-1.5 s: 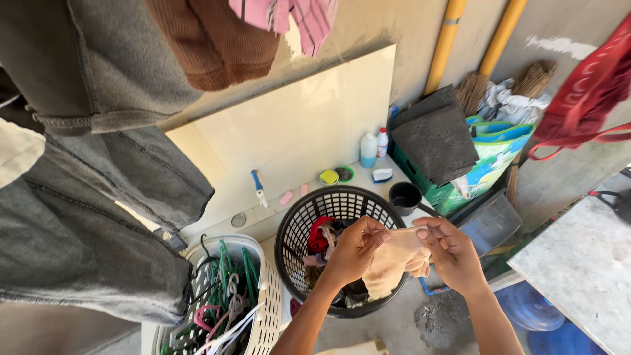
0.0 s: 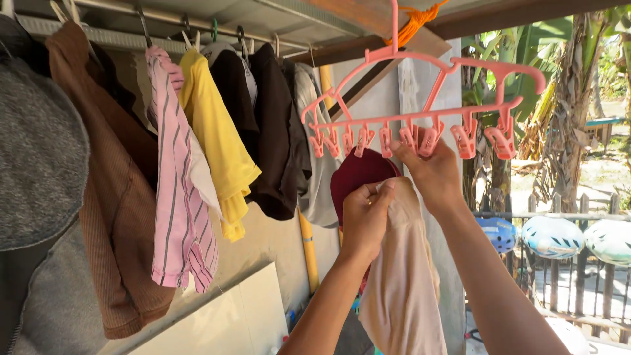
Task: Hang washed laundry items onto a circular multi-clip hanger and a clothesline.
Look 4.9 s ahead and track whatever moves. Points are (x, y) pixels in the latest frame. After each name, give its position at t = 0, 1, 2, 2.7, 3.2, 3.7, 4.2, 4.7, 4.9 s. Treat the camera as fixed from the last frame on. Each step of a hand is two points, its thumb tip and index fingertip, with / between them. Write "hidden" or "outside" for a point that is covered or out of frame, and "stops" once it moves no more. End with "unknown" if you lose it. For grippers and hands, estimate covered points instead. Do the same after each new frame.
beige underwear: (399, 271) (365, 274) (383, 241) hidden hidden hidden hidden hidden hidden
pink multi-clip hanger: (409, 104) (357, 132) (388, 122) hidden hidden hidden hidden hidden hidden
left hand: (392, 183)/(395, 187) (340, 186)/(338, 186) (376, 327)/(375, 305) outside outside outside outside outside outside
right hand: (394, 146)/(408, 136) (350, 174)/(344, 167) (397, 311)/(401, 293) outside outside outside outside outside outside

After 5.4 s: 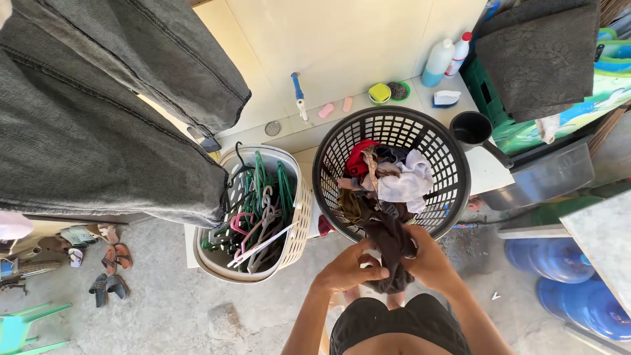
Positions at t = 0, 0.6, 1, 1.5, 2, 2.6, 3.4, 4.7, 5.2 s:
dark briefs with waistband label: (389, 251) (389, 238) (391, 246) (396, 234) (364, 248) (345, 228) (384, 244) (412, 261) (431, 272)
left hand: (386, 274)/(388, 247) (337, 230)/(335, 227) (335, 241)/(333, 230) (386, 259)/(372, 238) (359, 241)/(362, 240) (320, 215)/(330, 198) (333, 234)/(351, 239) (399, 234)/(388, 227) (415, 244)/(425, 233)
right hand: (396, 258)/(400, 228) (444, 229)/(457, 218) (445, 233)/(448, 219) (387, 232)/(387, 214) (372, 267)/(372, 230) (380, 246)/(382, 231) (369, 248)/(363, 242) (446, 262)/(461, 250) (483, 242)/(491, 231)

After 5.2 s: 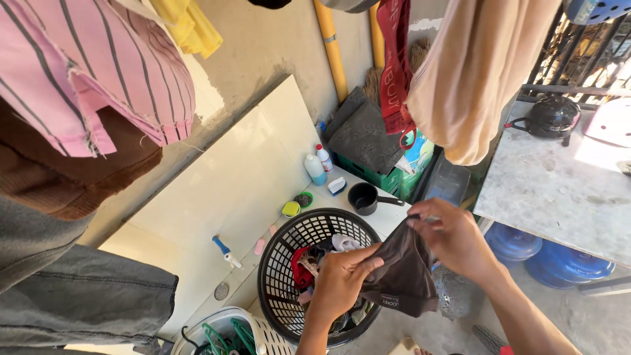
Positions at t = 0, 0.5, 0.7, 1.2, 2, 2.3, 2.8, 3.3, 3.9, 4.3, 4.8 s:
dark briefs with waistband label: (402, 271) (394, 252) (386, 222) (377, 106) (326, 44) (308, 48) (327, 33) (378, 12) outside hidden hidden
left hand: (378, 258)/(379, 245) (371, 212)/(376, 210) (369, 180)/(376, 178) outside outside outside outside (264, 111)/(261, 84) (384, 190)/(393, 179) (358, 216)/(351, 201) (356, 242)/(349, 237)
right hand: (412, 222)/(411, 210) (427, 211)/(428, 199) (434, 176)/(437, 162) outside outside outside (348, 9)/outside (495, 81)/(519, 61) (433, 178)/(424, 169) (392, 200)/(386, 192) (387, 218)/(384, 216)

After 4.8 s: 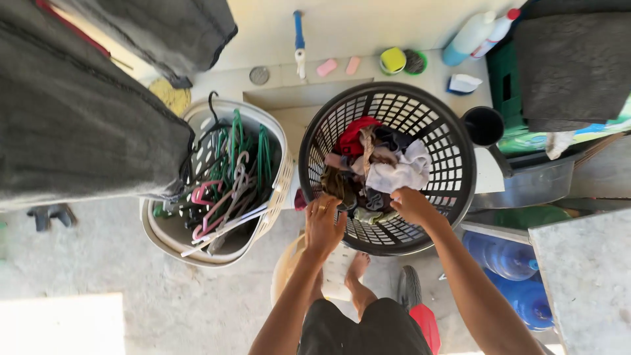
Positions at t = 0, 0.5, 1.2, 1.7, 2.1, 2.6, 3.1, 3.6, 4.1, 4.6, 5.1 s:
plain dark briefs: hidden hidden hidden hidden (328, 134) (328, 134) (331, 126) (311, 96) (325, 128) hidden hidden
white cloth: (402, 171) (384, 148) (364, 171) (337, 160) stops
left hand: (343, 213)/(340, 201) (345, 188)/(337, 179) (347, 190)/(335, 167) (350, 192)/(335, 169) (348, 190)/(334, 165) (353, 190)/(338, 164) (357, 186)/(343, 160) (364, 180)/(354, 167) (374, 171)/(377, 167) (381, 164)/(388, 151) (376, 169)/(377, 158)
right hand: (392, 203)/(392, 196) (379, 180)/(379, 171) (376, 168)/(382, 160) (385, 145)/(390, 139) (380, 203)/(378, 200) (402, 137)/(409, 140) (375, 175)/(387, 166) (430, 163)/(428, 150) (467, 160)/(476, 131) (394, 196)/(405, 209) (440, 173)/(416, 176)

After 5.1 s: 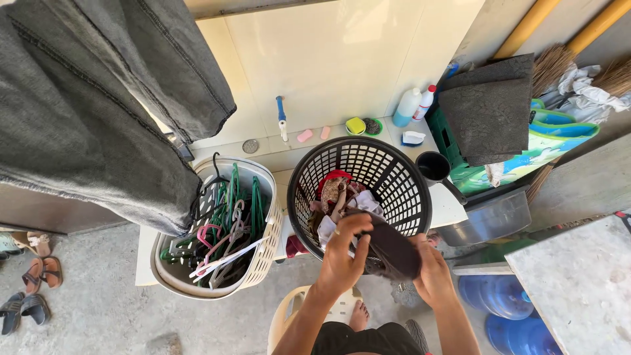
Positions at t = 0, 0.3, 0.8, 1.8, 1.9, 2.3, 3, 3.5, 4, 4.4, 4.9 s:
plain dark briefs: (392, 248) (401, 249) (418, 249) (463, 313) (484, 332) outside outside outside outside outside outside
left hand: (367, 235)/(367, 225) (371, 256)/(374, 251) (385, 249)/(391, 234) (412, 261)/(406, 250) (429, 266)/(422, 257) (493, 290)/(506, 286) (561, 246)/(560, 245) outside unknown
right hand: (422, 237)/(402, 240) (423, 242)/(412, 227) (402, 266)/(406, 273) (441, 285)/(449, 268) (460, 292)/(472, 283) (521, 321)/(507, 299) outside unknown

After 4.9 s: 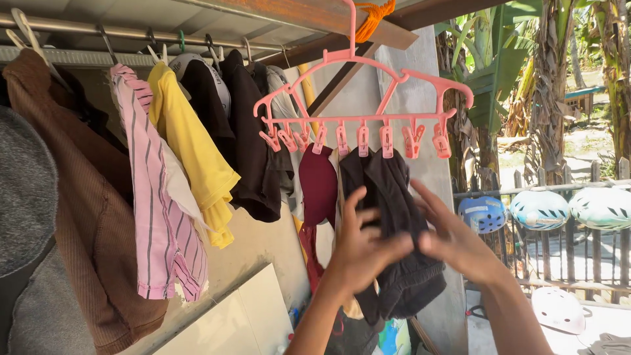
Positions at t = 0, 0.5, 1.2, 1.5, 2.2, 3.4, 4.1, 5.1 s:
plain dark briefs: (404, 232) (441, 226) (457, 220) (467, 207) hidden hidden hidden hidden
left hand: (405, 238)/(362, 190) (343, 264)/(348, 251) (418, 316)/(407, 303) (472, 341)/(475, 334) outside outside outside outside
right hand: (421, 239)/(417, 184) (516, 273)/(534, 249) (522, 314)/(518, 307) (497, 328)/(489, 315) outside outside outside outside

